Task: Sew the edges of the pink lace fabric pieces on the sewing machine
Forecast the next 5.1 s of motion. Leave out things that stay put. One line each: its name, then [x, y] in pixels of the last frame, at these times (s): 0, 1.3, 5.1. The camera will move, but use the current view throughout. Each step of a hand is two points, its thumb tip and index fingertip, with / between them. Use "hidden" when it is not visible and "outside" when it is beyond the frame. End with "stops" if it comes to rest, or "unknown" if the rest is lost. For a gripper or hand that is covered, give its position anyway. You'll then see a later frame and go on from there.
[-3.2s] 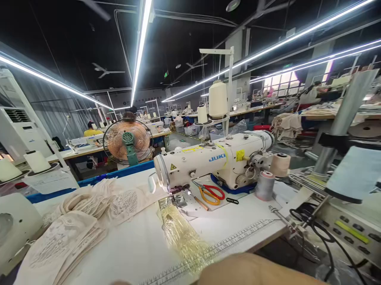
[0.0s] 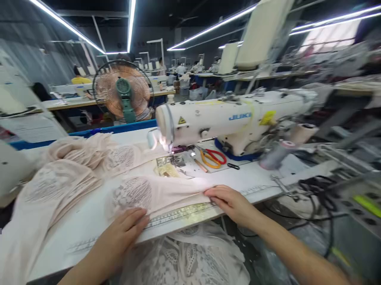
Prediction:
right hand: [215, 197]/[206, 198] [209, 197]/[211, 203] [219, 195]/[214, 196]

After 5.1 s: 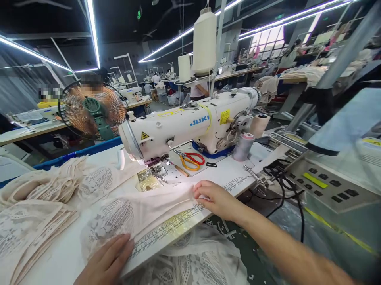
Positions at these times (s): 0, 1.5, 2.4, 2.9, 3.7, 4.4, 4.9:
right hand: [198, 200]/[194, 202] [191, 212]/[188, 215] [192, 203]/[187, 208] [194, 201]/[187, 204] [191, 209]/[195, 213] [194, 203]/[193, 208] [196, 196]/[189, 199]

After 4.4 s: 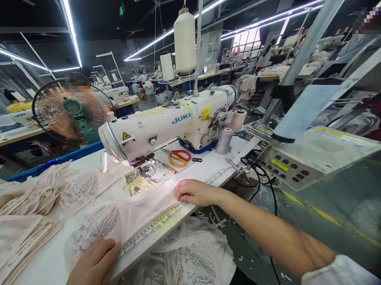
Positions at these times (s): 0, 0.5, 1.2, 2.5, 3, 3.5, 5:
pink lace bra piece: [122, 220] [121, 220] outside [94, 222] [97, 220] [99, 218] [102, 214]
left hand: [113, 258]/[121, 247] [111, 255]/[118, 247] outside [144, 200]/[142, 190] [146, 194]/[143, 188] [147, 190]/[142, 188] [144, 193]/[142, 183]
right hand: [181, 199]/[179, 204] [182, 192]/[176, 195] [146, 266]/[142, 275] [160, 216]/[150, 209] unknown

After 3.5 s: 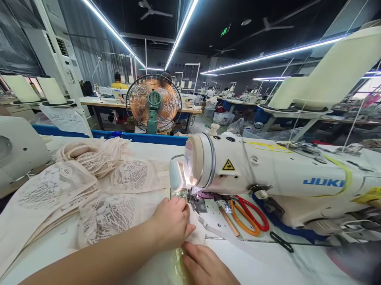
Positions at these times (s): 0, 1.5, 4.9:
pink lace bra piece: [134, 214] [137, 210] [135, 197]
left hand: [194, 226]/[186, 214] [187, 224]/[187, 207] [178, 212]/[181, 200]
right hand: [190, 267]/[182, 260] [192, 279]/[190, 255] unknown

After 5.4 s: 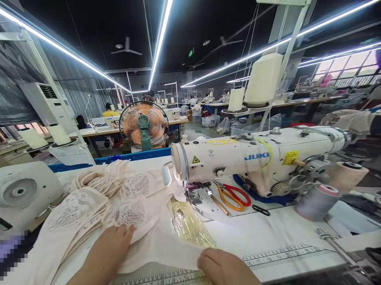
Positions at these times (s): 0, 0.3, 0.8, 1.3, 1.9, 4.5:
pink lace bra piece: [146, 222] [149, 227] [161, 238] [158, 235] [145, 219] [144, 211]
left hand: [120, 246]/[133, 232] [114, 215]/[119, 218] [173, 202]/[176, 198] [181, 199]/[181, 202] [189, 223]/[187, 211] [185, 217]/[187, 207]

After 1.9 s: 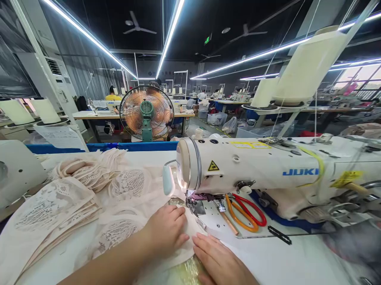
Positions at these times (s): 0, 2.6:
pink lace bra piece: [134, 226] [134, 215]
left hand: [187, 238]/[186, 220] [182, 228]/[187, 216]
right hand: [199, 272]/[192, 250] [203, 254]/[194, 242]

